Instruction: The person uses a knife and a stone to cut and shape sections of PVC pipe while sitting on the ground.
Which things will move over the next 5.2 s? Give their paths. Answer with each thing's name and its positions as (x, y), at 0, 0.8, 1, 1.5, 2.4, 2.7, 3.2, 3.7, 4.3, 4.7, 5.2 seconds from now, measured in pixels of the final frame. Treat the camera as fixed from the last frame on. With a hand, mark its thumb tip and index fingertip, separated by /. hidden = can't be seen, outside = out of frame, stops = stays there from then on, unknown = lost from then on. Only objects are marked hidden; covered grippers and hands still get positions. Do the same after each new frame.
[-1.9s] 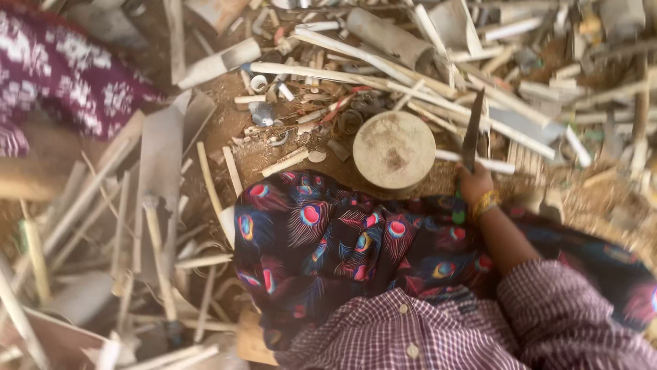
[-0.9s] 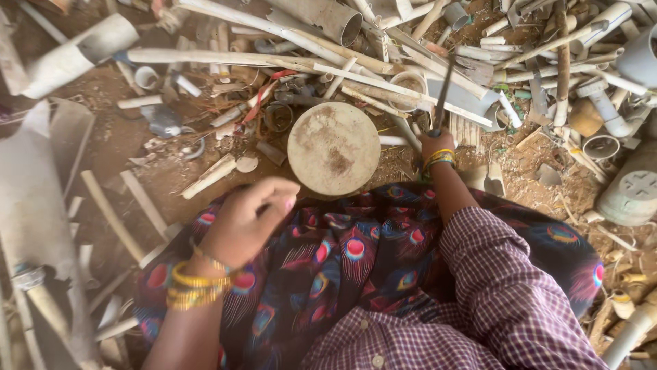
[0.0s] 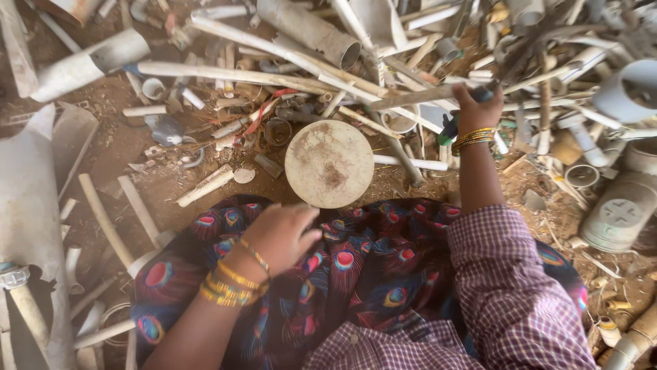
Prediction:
long knife with green-blue handle: (503, 74) (392, 147) (357, 173) (311, 173) (335, 179) (343, 171) (311, 176) (337, 175) (329, 178) (324, 177) (320, 179)
short white PVC pipe: (413, 99) (334, 178) (330, 177) (340, 177) (346, 179) (347, 180) (346, 178) (341, 176) (347, 173) (344, 169) (353, 171)
left hand: (320, 237)/(316, 214) (334, 178)/(325, 169) (320, 173)/(307, 164) (305, 170)/(302, 172) (316, 175)/(315, 170) (316, 175)/(316, 169) (313, 173)/(309, 175) (310, 168)/(306, 180) (315, 170)/(314, 179) (307, 168)/(309, 182) (321, 167)/(315, 173)
right hand: (457, 87)/(477, 86) (371, 192)/(382, 187) (355, 199)/(359, 202) (335, 214)/(334, 214) (338, 206)/(337, 208) (338, 206)/(336, 204) (334, 210)/(331, 210) (335, 208)/(333, 210) (338, 207)/(336, 202) (334, 211)/(330, 219) (336, 211)/(333, 210)

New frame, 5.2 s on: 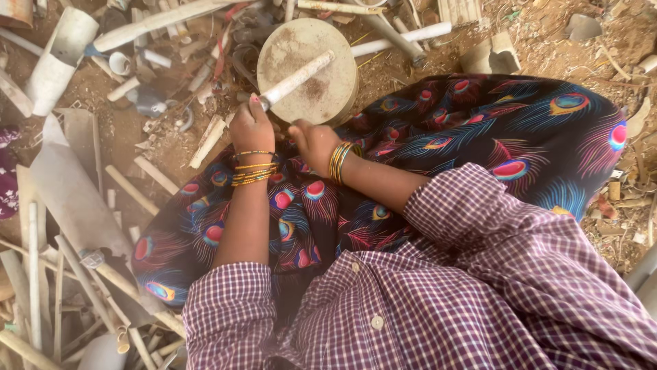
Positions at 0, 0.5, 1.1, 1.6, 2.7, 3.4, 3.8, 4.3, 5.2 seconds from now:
long knife with green-blue handle: (269, 102) (264, 100) (263, 96) (264, 105) (269, 91) (269, 99) (256, 98) (259, 100) (281, 96)
left hand: (255, 90)/(260, 98) (244, 95)/(257, 88) (238, 91)/(252, 88) (241, 91)/(261, 91) (257, 97)/(261, 86) (251, 99)/(255, 91) (249, 102)/(216, 72) (253, 101)/(211, 66) (250, 97)/(209, 65)
right hand: (298, 130)/(299, 128) (290, 127)/(292, 131) (291, 129)/(292, 133) (286, 127)/(286, 127) (292, 127)/(292, 126) (293, 123)/(296, 127) (289, 133)/(290, 136) (289, 129)/(292, 135) (299, 109)/(302, 116)

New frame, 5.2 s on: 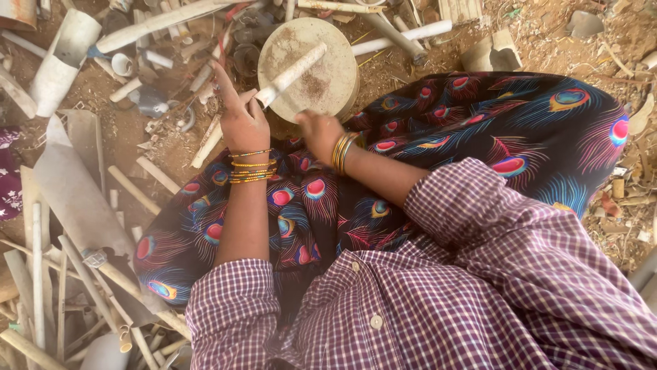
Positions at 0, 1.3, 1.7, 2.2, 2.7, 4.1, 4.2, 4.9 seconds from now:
long knife with green-blue handle: (281, 98) (292, 85) (282, 95) (276, 88) (277, 101) (265, 103) (287, 97) (291, 81)
short white PVC pipe: (292, 74) (289, 79) (289, 77) (294, 80) (291, 81) (275, 87) (278, 87) (284, 86)
left hand: (250, 99)/(210, 67) (260, 104)/(262, 100) (255, 107)/(257, 98) (260, 107)/(266, 103) (263, 104)/(267, 106) (253, 108)/(254, 104) (258, 111)/(259, 104) (263, 112)/(267, 106)
right hand: (299, 110)/(303, 117) (305, 121)/(309, 123) (305, 125)/(305, 124) (302, 119)/(308, 125) (304, 121)/(309, 122) (301, 127)/(306, 129) (308, 120)/(314, 125) (305, 114)/(313, 122)

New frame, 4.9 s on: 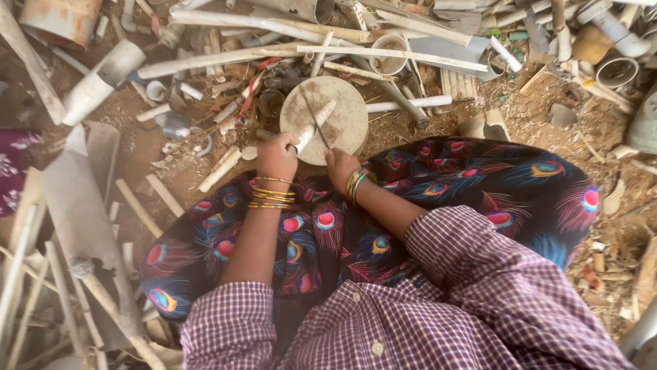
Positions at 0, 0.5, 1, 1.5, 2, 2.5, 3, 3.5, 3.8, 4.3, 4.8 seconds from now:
long knife with green-blue handle: (317, 124) (297, 137) (308, 139) (306, 138) (293, 138) (320, 136) (329, 129) (324, 134) (337, 129) (328, 135) (309, 131)
short white PVC pipe: (313, 126) (310, 127) (312, 125) (310, 126) (309, 121) (309, 133) (306, 130) (304, 128) stops
left hand: (290, 145)/(295, 141) (285, 142)/(288, 139) (284, 142)/(287, 137) (279, 146)/(282, 141) (281, 141)/(282, 136) (280, 137)/(283, 131) (287, 132)/(277, 127) (282, 127)/(273, 131) (280, 128)/(271, 130) (277, 132)/(270, 127) (274, 131)/(269, 125)
right hand: (325, 154)/(329, 162) (319, 163)/(321, 166) (321, 168)/(321, 165) (321, 164)/(324, 168) (318, 163)/(322, 166) (327, 154)/(330, 159) (336, 171)/(336, 163) (331, 165)/(333, 165) (336, 156)/(339, 158) (333, 165)/(334, 163) (327, 160)/(330, 165)

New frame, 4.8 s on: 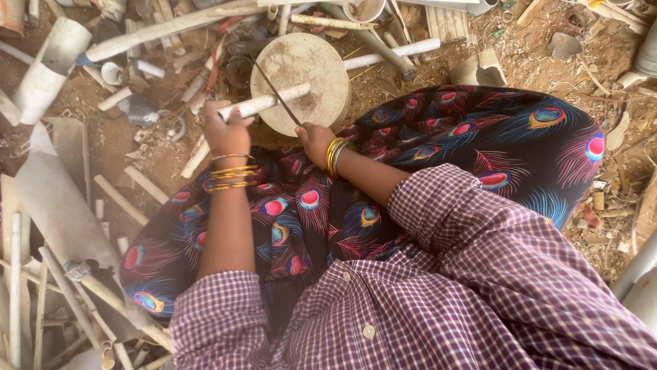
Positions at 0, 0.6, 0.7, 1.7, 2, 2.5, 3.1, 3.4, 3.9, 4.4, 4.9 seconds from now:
long knife with green-blue handle: (280, 101) (306, 98) (308, 93) (277, 114) (319, 94) (317, 102) (275, 134) (279, 134) (283, 101) (311, 106) (280, 119)
short white PVC pipe: (265, 102) (269, 103) (271, 103) (274, 108) (276, 107) (282, 107) (257, 105) (255, 110) (260, 105) (262, 105) (267, 113)
left hand: (236, 109)/(229, 103) (243, 114)/(240, 104) (249, 113)/(246, 105) (246, 126)/(232, 93) (250, 126)/(227, 79) (251, 126)/(241, 77) (264, 120)/(249, 101) (270, 115)/(246, 109) (238, 105)/(230, 108) (236, 109)/(230, 102) (244, 121)/(236, 109)
right hand: (305, 130)/(309, 135) (310, 132)/(314, 128) (317, 138)/(317, 126) (294, 142)/(296, 144) (320, 121)/(324, 125) (323, 138)/(324, 130) (301, 149)/(303, 148) (288, 150)/(293, 151) (296, 127)/(301, 129) (314, 139)/(316, 134) (299, 146)/(301, 144)

